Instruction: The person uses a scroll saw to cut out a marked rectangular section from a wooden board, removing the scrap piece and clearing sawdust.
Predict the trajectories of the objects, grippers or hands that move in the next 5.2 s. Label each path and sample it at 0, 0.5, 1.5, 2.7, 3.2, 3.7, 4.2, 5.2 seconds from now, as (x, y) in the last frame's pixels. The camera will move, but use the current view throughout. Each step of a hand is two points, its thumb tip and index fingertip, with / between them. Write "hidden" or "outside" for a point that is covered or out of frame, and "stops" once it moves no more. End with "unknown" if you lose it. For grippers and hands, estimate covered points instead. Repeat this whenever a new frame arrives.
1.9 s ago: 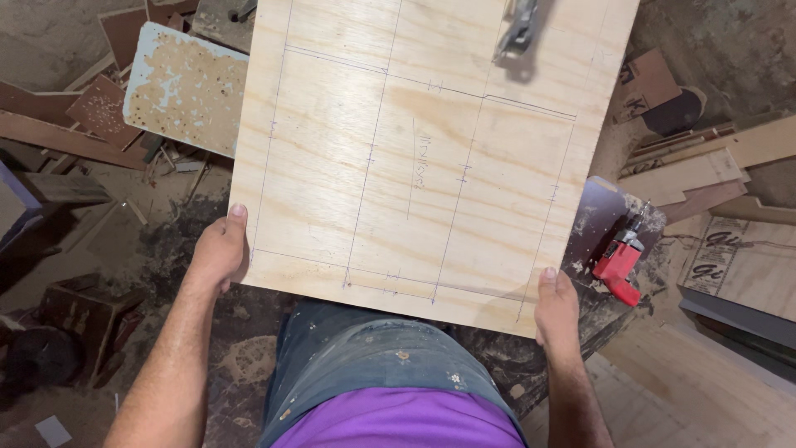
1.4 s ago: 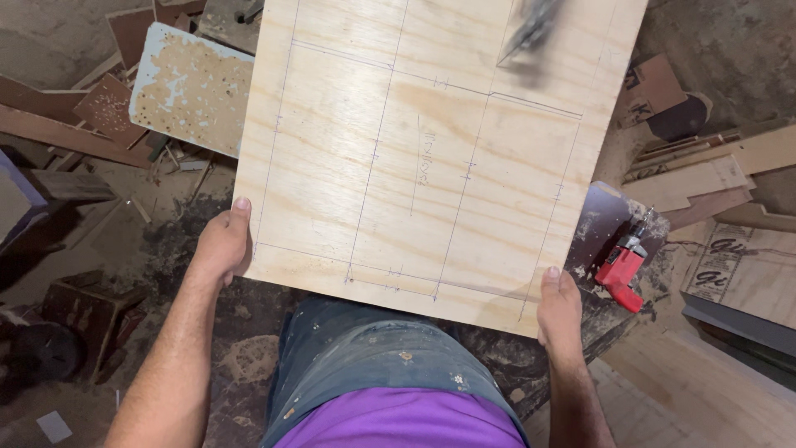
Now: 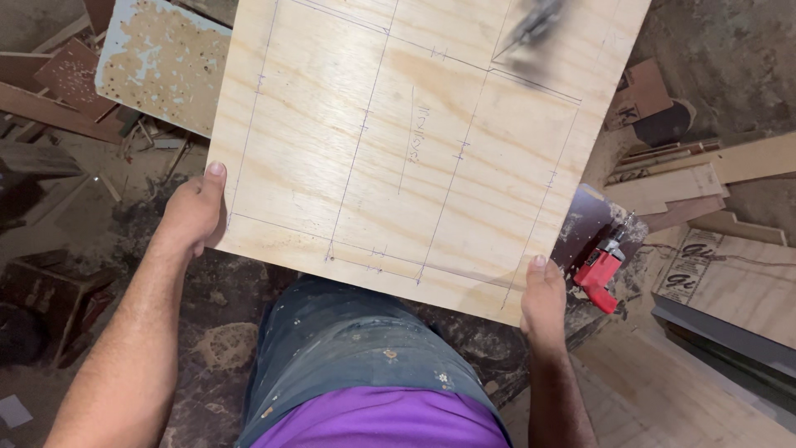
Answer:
large marked plywood board: (420, 134) (419, 130) (418, 134) (403, 149) (379, 145) (341, 131) (330, 119) (397, 160)
small rectangular plywood piece: hidden hidden hidden (534, 66) (607, 138) (583, 267) (584, 231) (577, 255)
left hand: (218, 165)/(223, 193) (216, 154)/(222, 186) (213, 149)/(217, 174) (211, 202)/(225, 217) (202, 200)/(216, 221) (185, 185)/(185, 207) (166, 186)/(161, 212) (203, 193)/(207, 201)
right hand: (540, 256)/(525, 253) (548, 157)/(583, 126) (531, 98)/(548, 66) (585, 123)/(570, 121) (648, 185)/(634, 180) (610, 307)/(603, 307) (586, 292)/(576, 286) (498, 301)/(531, 273)

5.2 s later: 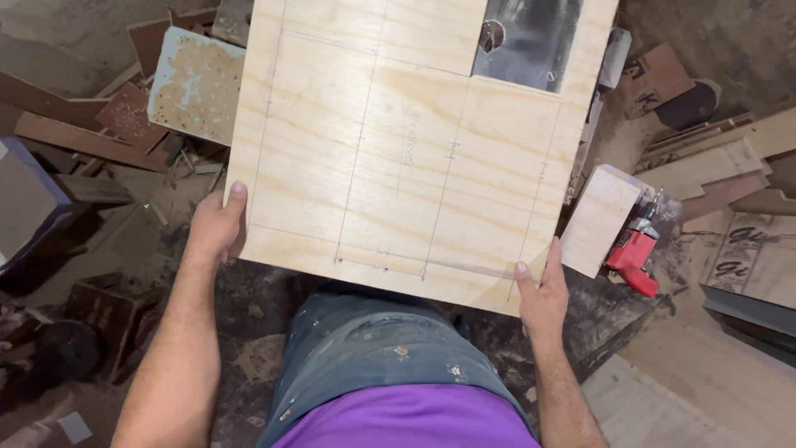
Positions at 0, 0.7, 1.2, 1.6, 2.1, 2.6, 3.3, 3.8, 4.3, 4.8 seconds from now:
left hand: (241, 183)/(244, 194) (258, 165)/(250, 175) (259, 162)/(253, 171) (260, 160)/(253, 170) (260, 174)/(252, 187) (258, 173)/(255, 189) (258, 172)/(256, 186) (260, 167)/(254, 180) (258, 162)/(252, 173) (258, 157)/(250, 169)
right hand: (520, 264)/(551, 236) (530, 251)/(562, 224) (531, 248)/(563, 222) (532, 249)/(565, 222) (538, 246)/(567, 216) (539, 246)/(566, 213) (537, 240)/(564, 207) (539, 239)/(564, 208) (537, 239)/(567, 208) (541, 236)/(570, 202)

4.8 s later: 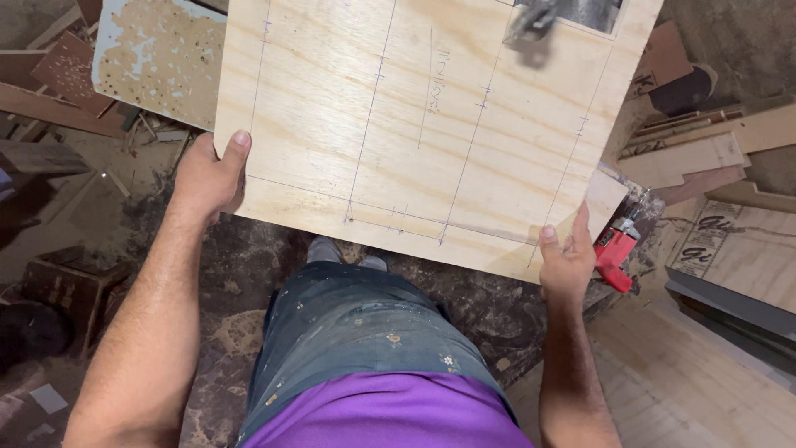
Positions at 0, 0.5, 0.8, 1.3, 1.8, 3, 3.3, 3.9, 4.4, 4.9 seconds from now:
large marked plywood board: (428, 106) (430, 103) (432, 104) (433, 97) (434, 95) (433, 91) (434, 87) (427, 82) (413, 110) (388, 97)
left hand: (244, 133)/(234, 145) (243, 133)/(230, 148) (249, 130)/(234, 143) (251, 116)/(233, 126) (252, 115)/(234, 130) (253, 99)/(234, 112) (252, 97)/(235, 114) (246, 120)/(236, 129) (226, 163)/(224, 171) (197, 180)/(161, 191)
right hand: (545, 228)/(576, 194) (549, 224)/(580, 189) (551, 222)/(582, 187) (553, 216)/(583, 183) (555, 212)/(586, 178) (560, 200)/(592, 167) (561, 194)/(591, 159) (558, 201)/(587, 169) (529, 250)/(564, 219) (473, 250)/(471, 231)

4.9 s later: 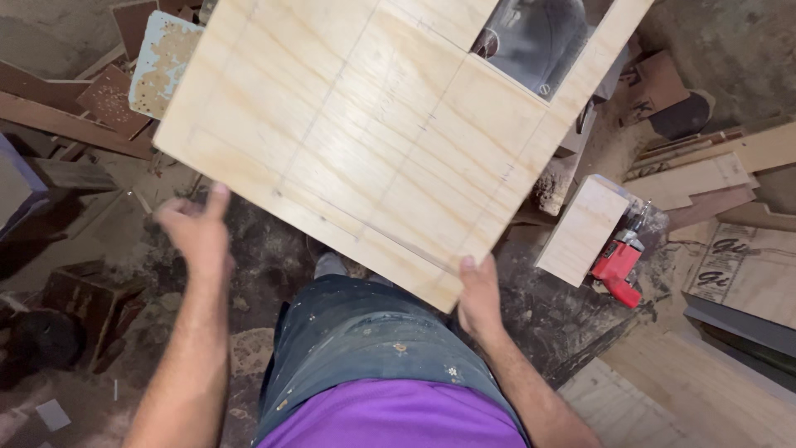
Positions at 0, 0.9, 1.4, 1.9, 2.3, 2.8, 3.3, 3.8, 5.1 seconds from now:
large marked plywood board: (392, 118) (402, 79) (438, 55) (448, 66) (448, 66) (449, 66) (450, 62) (450, 64) (452, 56)
left hand: (218, 186)/(185, 195) (247, 162)/(232, 155) (256, 76)/(239, 62) (264, 70)/(240, 60) (261, 58)/(234, 65) (260, 55)/(236, 61) (257, 60)/(234, 66) (259, 54)/(234, 60) (264, 40)/(238, 47)
right hand: (468, 257)/(467, 241) (520, 169)/(545, 129) (517, 187)/(548, 153) (511, 196)/(543, 166) (511, 199)/(543, 167) (512, 197)/(543, 167) (515, 197)/(544, 167) (512, 203)/(542, 170) (515, 191)/(546, 157)

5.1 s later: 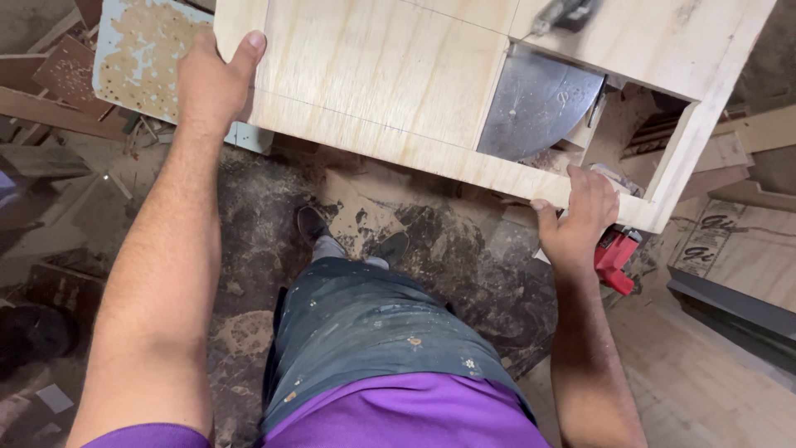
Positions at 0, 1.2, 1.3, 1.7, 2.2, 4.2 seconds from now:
large marked plywood board: (475, 60) (462, 55) (467, 51) (467, 47) (469, 49) (473, 37)
left hand: (259, 38)/(226, 43) (248, 42)/(220, 52) (249, 34)/(222, 44) (249, 25)/(223, 37) (252, 25)/(221, 26) unknown
right hand: (535, 202)/(570, 170) (533, 192)/(564, 155) (533, 188)/(567, 152) (534, 184)/(569, 149) (537, 177)/(574, 145) (543, 154)/(583, 121)

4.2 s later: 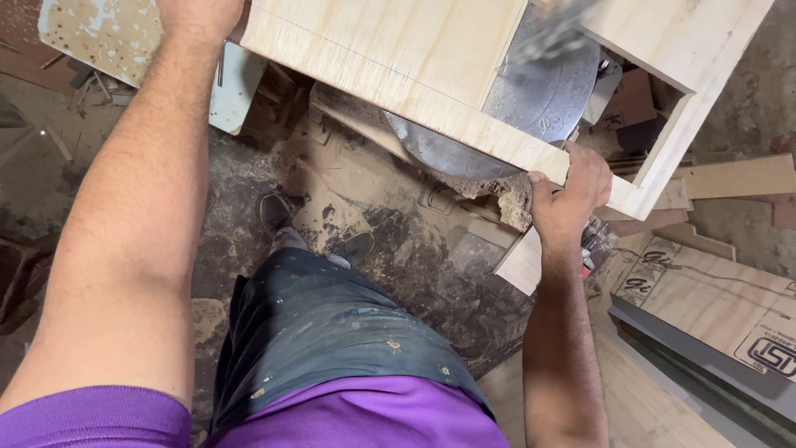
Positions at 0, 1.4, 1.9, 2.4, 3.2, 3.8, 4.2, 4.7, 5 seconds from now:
large marked plywood board: (479, 40) (465, 44) (466, 48) (461, 55) (452, 38) (435, 12) (397, 8) (341, 4) (326, 39)
right hand: (527, 169)/(569, 143) (535, 158)/(580, 129) (536, 155)/(582, 124) (536, 167)/(576, 138) (529, 160)/(573, 140) (490, 123)/(571, 131) (495, 124)/(578, 119) (505, 136)/(582, 107) (513, 137)/(562, 99)

